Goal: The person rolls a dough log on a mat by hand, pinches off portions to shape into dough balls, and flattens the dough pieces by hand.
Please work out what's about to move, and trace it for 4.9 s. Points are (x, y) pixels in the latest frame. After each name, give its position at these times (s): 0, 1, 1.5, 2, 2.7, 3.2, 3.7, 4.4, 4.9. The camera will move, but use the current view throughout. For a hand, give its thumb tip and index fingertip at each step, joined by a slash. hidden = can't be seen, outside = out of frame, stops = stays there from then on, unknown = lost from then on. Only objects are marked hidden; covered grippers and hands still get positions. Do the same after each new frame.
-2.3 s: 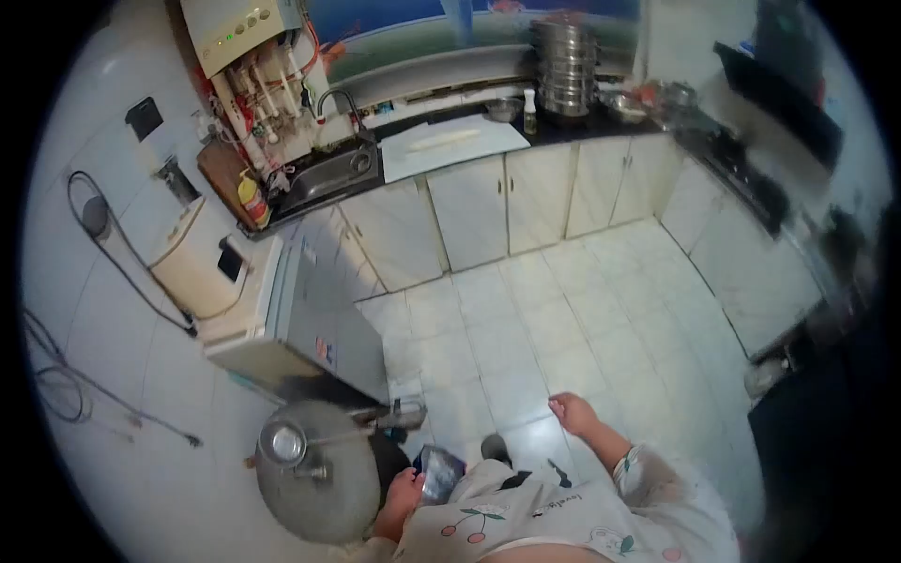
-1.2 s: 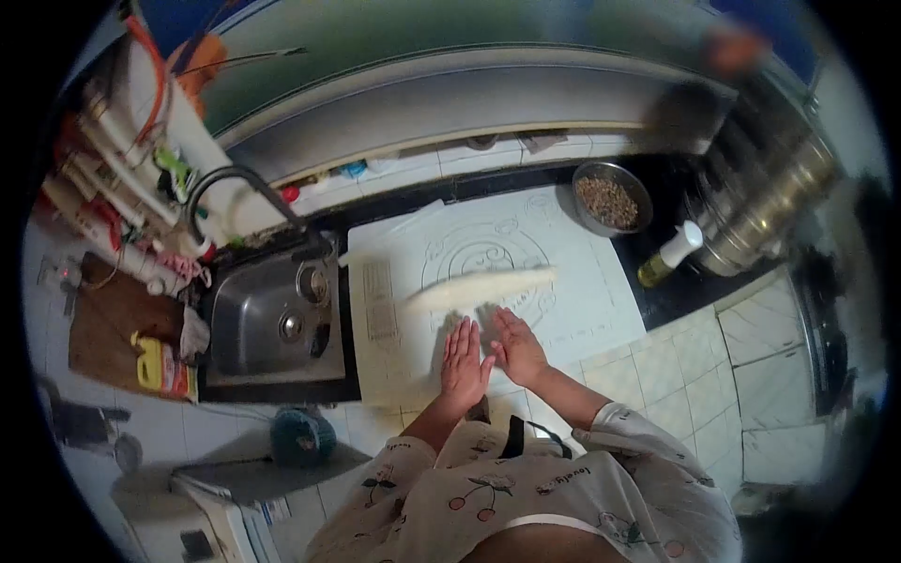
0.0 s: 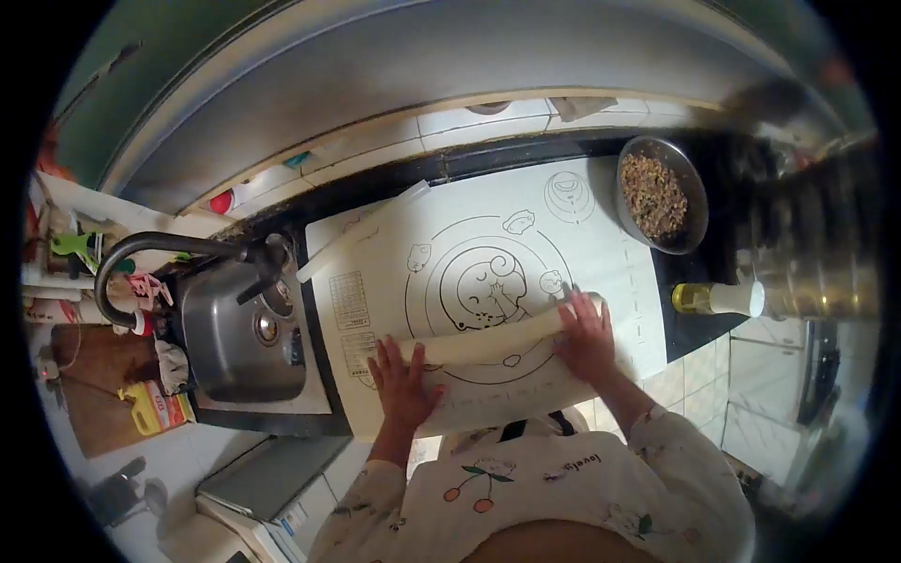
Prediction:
long dough log: (489, 341) (480, 320) (489, 342) (492, 342) (482, 350) (486, 320) (483, 337) (487, 325) (477, 328)
oil spray bottle with white top: (718, 298) (718, 298) (718, 298) (718, 298) (718, 298) (718, 298) (718, 298) (735, 305) (721, 301)
left hand: (434, 371)/(405, 332) (487, 322)/(473, 287) (472, 362)/(447, 318) (432, 369)/(407, 333) (417, 378)/(385, 345) (493, 323)/(473, 286) (489, 352)/(470, 310) (485, 394)/(463, 360) (499, 393)/(484, 361)
right hand: (554, 336)/(561, 290) (481, 325)/(487, 286) (520, 340)/(533, 294) (567, 329)/(581, 288) (578, 341)/(593, 305) (494, 314)/(504, 277) (517, 347)/(528, 302) (707, 324)/(740, 318) (695, 307)/(713, 294)

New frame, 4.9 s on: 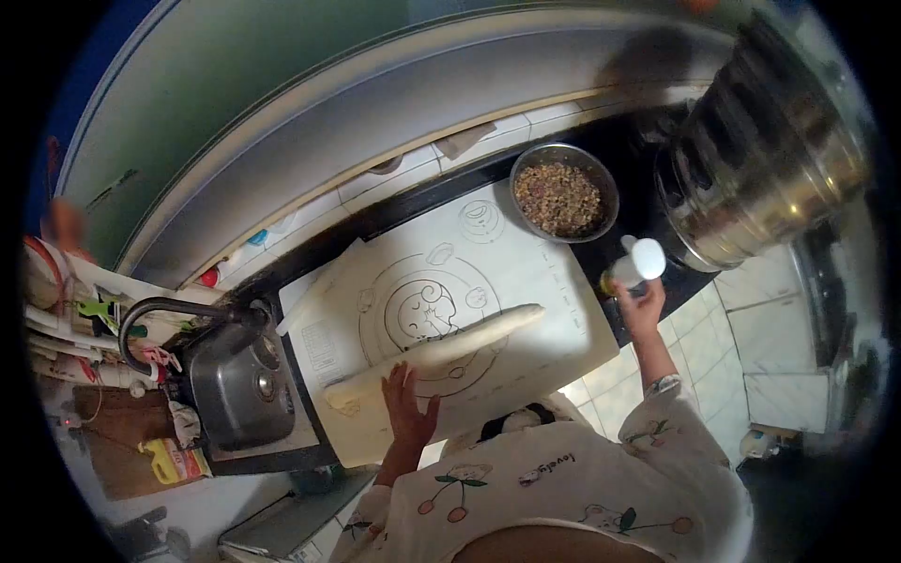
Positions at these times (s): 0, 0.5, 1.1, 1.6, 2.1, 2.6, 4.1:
long dough log: (438, 352) (438, 352) (438, 352) (425, 348) (344, 364) (298, 389) (449, 312)
oil spray bottle with white top: (633, 267) (528, 355) (553, 404) (544, 420) (475, 433) (450, 415) (552, 423)
left hand: (440, 398)/(417, 369) (521, 407)/(500, 357) (476, 436)/(466, 403) (486, 343)/(480, 319) (293, 360)/(306, 338) (235, 407)/(241, 380) (468, 343)/(453, 310)
right hand: (615, 283)/(632, 264) (508, 394)/(519, 337) (530, 416)/(532, 379) (526, 421)/(535, 392) (465, 441)/(462, 409) (442, 432)/(440, 398) (535, 422)/(551, 395)

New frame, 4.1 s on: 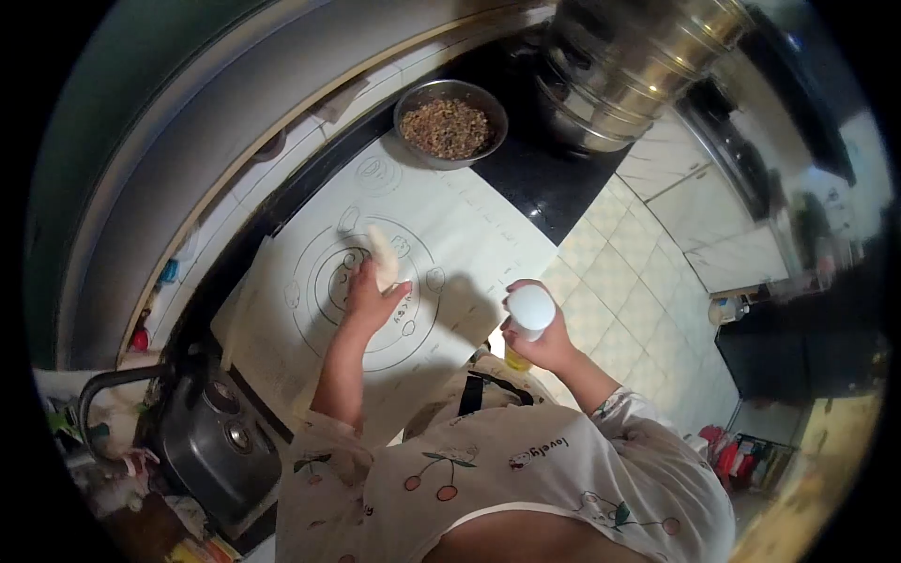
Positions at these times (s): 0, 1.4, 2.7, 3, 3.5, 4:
long dough log: (377, 274) (372, 327) (372, 368) (370, 351) (369, 365) (333, 334)
oil spray bottle with white top: (527, 322) (480, 30) (485, 41) stops
left hand: (407, 287)/(380, 261) (427, 292)/(385, 282) (413, 342)/(378, 320) (391, 346)/(350, 324) (399, 376)/(362, 349) (363, 345)/(320, 319)
right hand: (509, 334)/(512, 299) (458, 26)/(492, 13) (418, 307)/(402, 267) (422, 289)/(404, 252) (419, 286)/(410, 249) (337, 325)/(321, 297)

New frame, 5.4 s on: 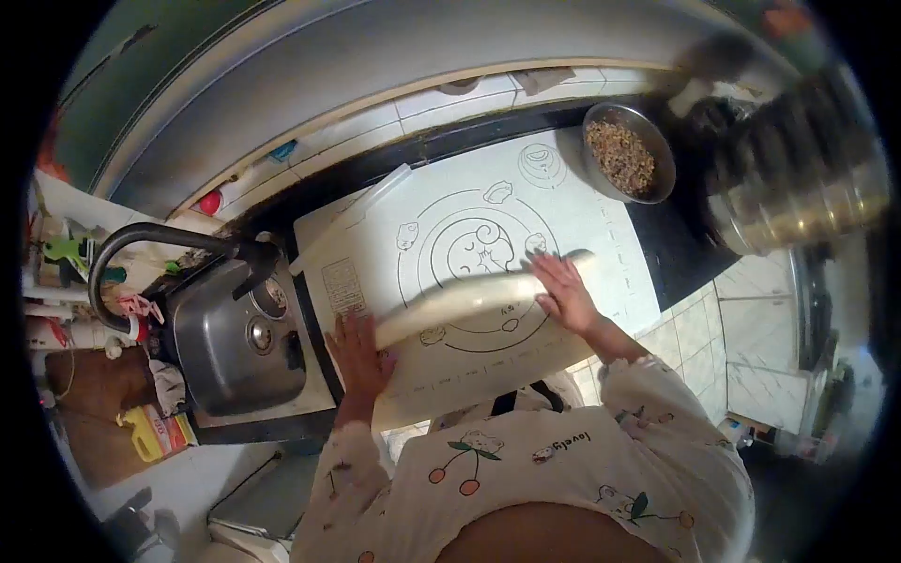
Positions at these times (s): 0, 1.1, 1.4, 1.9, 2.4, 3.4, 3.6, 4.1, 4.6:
long dough log: (465, 298) (500, 317) (493, 321) (492, 323) (492, 323) (464, 320) (465, 321) (467, 322) (475, 323)
small dough ball: hidden hidden hidden (618, 267) (605, 263) (580, 256) stops
left hand: (392, 348)/(366, 309) (572, 295)/(569, 288) (568, 296)/(564, 291) (583, 296)/(575, 240) (578, 241)/(609, 228) (552, 308)/(550, 282) (551, 311)/(551, 290) (551, 310)/(548, 305) (572, 286)/(558, 251)
right hand: (539, 294)/(535, 260) (586, 304)/(587, 294) (585, 305)/(588, 294) (619, 279)/(603, 267) (588, 308)/(595, 249) (563, 290)/(564, 267) (553, 313)/(556, 296) (560, 321)/(561, 313) (602, 292)/(596, 260)

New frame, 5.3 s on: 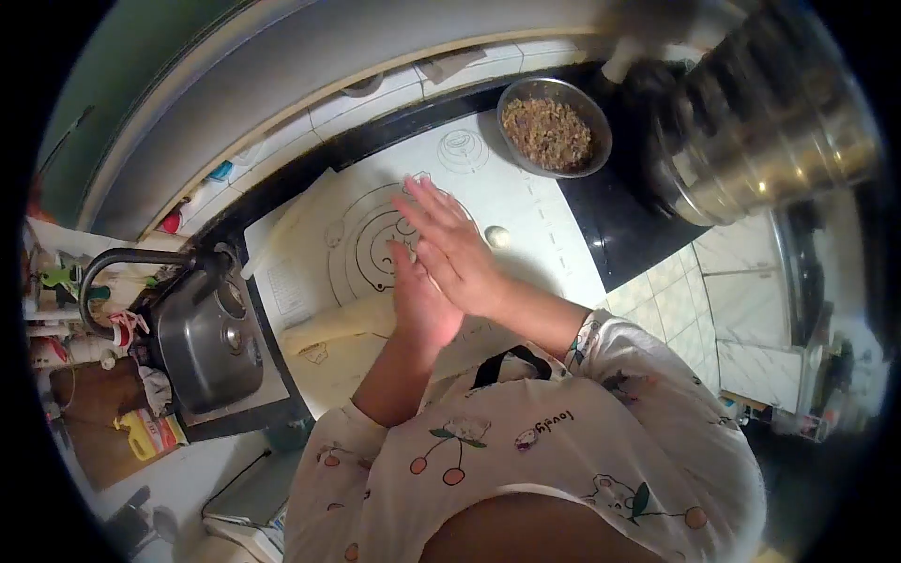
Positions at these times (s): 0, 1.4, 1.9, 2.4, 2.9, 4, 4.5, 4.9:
small dough ball: hidden hidden (467, 313) (460, 283) (454, 289) (486, 281) stops
left hand: (378, 253)/(436, 204) (458, 305)/(455, 296) (454, 288)/(448, 276) (436, 254)/(467, 226) (375, 228)/(403, 211) (456, 313)/(455, 298) (450, 314)/(449, 305) (450, 302)/(441, 275)
right hand: (416, 261)/(399, 205) (454, 313)/(456, 298) (461, 321)/(455, 313) (445, 239)/(446, 184) (445, 294)/(438, 260) (439, 317)/(443, 308) (455, 331)/(459, 316) (479, 320)/(472, 314)

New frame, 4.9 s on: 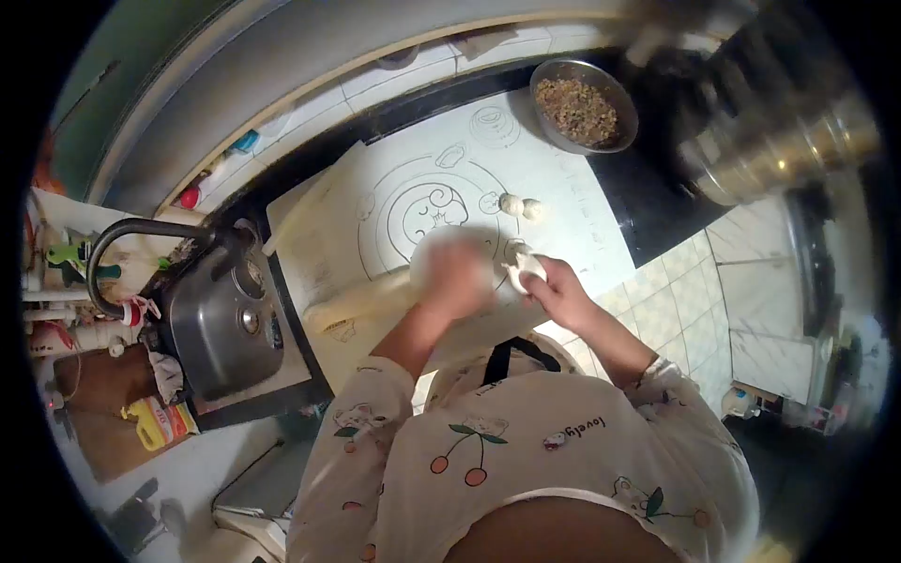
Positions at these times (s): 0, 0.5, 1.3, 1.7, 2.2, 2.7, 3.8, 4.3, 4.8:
long dough log: (383, 293) (377, 301) (377, 301) (377, 301) (400, 286) (396, 287) (367, 277) (410, 251) (372, 244)
small dough ball: (527, 273) (475, 278) (508, 262) (521, 256) stops
small dough piece: hidden hidden hidden hidden hidden hidden (540, 240) (476, 267) (411, 248)
left hand: (488, 273)/(479, 245) (436, 250)/(472, 213) (380, 260)/(427, 219) (444, 244)/(450, 224) (457, 289)/(439, 256) (463, 278)/(459, 267) (468, 281)/(447, 217) (372, 280)/(355, 251) (330, 290)/(318, 266)
right hand: (523, 286)/(515, 281) (460, 255)/(456, 199) (374, 286)/(383, 229) (499, 255)/(509, 232) (477, 289)/(473, 257) (477, 296)/(478, 268) (524, 252)/(518, 230) (469, 285)/(459, 272) (420, 255)/(402, 226)

